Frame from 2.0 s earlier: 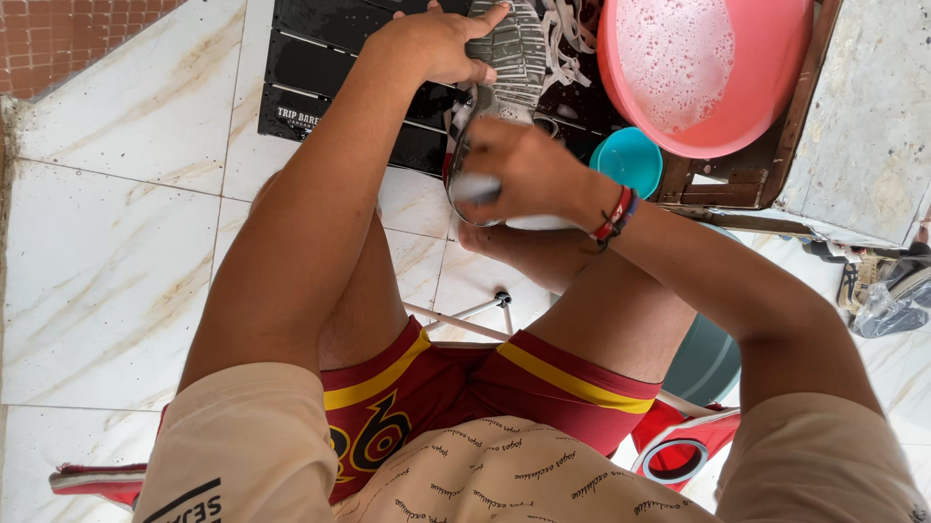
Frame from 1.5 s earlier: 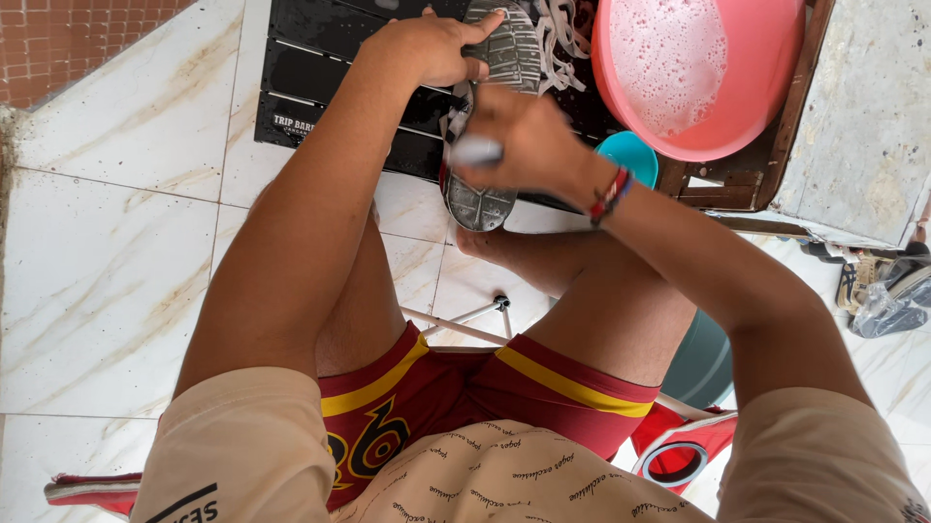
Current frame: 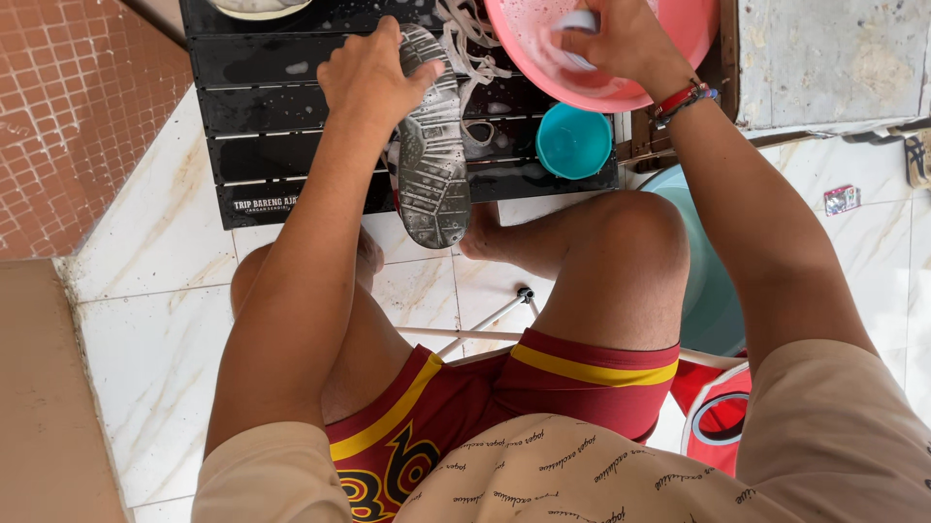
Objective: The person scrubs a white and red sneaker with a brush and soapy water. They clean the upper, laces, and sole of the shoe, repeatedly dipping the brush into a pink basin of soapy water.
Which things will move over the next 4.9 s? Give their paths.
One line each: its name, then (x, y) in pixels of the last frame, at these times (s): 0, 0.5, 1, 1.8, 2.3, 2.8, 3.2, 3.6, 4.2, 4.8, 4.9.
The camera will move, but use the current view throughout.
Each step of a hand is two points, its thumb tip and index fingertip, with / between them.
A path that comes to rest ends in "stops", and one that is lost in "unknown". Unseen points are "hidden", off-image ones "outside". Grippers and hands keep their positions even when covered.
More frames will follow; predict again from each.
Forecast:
small white and blue scrub brush: (577, 32) (445, 198) (455, 150) (445, 166) (446, 178) (444, 181) (442, 183) (446, 104) (432, 120) (418, 135) (415, 137)
left hand: (439, 66)/(393, 37) (459, 86)/(397, 30) (460, 86)/(399, 42) (457, 87)/(398, 37) (418, 62)/(397, 64) (420, 86)/(382, 44) (418, 85)/(383, 41) (420, 85)/(391, 56) (412, 87)/(394, 46) (397, 70)/(392, 45) (396, 72)/(392, 47)
right hand: (561, 46)/(589, 42) (446, 226)/(449, 203) (423, 173)/(448, 164) (420, 177)/(437, 169) (424, 179)/(446, 178) (420, 223)/(447, 220) (421, 171)/(444, 175) (432, 92)/(457, 99) (410, 232)/(439, 237) (397, 218)/(429, 219) (396, 139)/(416, 144)

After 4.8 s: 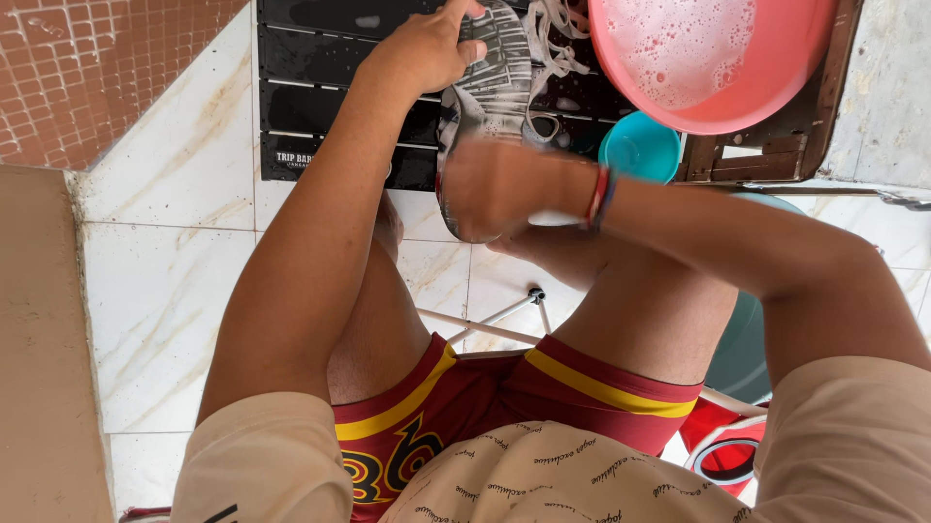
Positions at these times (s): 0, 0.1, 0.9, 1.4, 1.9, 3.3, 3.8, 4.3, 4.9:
small white and blue scrub brush: (493, 122) (490, 125) hidden hidden (482, 154) hidden (635, 39) (686, 22) (495, 119)
left hand: (480, 49)/(479, 21) (479, 50)/(480, 22) (480, 51)/(477, 19) (483, 50)/(477, 19) (483, 53)/(465, 18) (476, 48)/(466, 28) (482, 52)/(477, 23) (493, 71)/(482, 25) (479, 65)/(465, 0)
right hand: (454, 206)/(487, 212) (470, 122)/(490, 132) (445, 228)/(488, 233) (455, 185)/(485, 193) (464, 144)/(488, 163) (477, 147)/(502, 163) (588, 54)/(619, 70) (677, 35)/(681, 1) (493, 134)/(489, 106)

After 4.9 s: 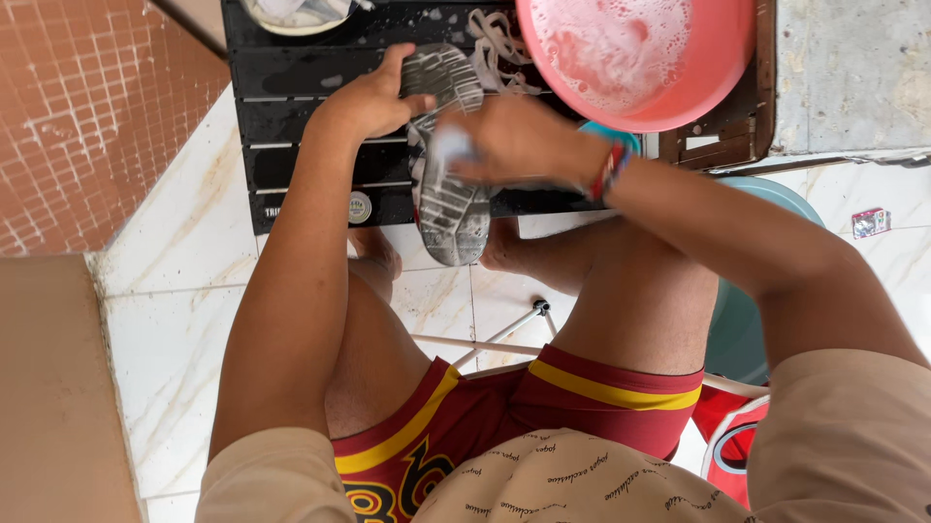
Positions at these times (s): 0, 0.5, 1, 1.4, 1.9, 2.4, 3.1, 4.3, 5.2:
small white and blue scrub brush: (454, 145) (452, 115) (443, 96) (428, 98) (414, 90) (417, 86) (428, 25) (438, 22) (610, 66)
left hand: (433, 99)/(412, 44) (425, 100)/(411, 49) (440, 153)/(408, 45) (440, 151)/(404, 46) (441, 150)/(403, 46) (443, 149)/(404, 52) (445, 146)/(400, 52) (445, 148)/(400, 55) (445, 99)/(430, 52)
right hand: (455, 159)/(445, 135) (447, 134)/(439, 110) (444, 111)/(437, 83) (430, 114)/(424, 86) (421, 108)/(413, 83) (420, 106)/(415, 83) (423, 48)/(427, 26) (427, 49)/(446, 21) (599, 43)/(607, 54)

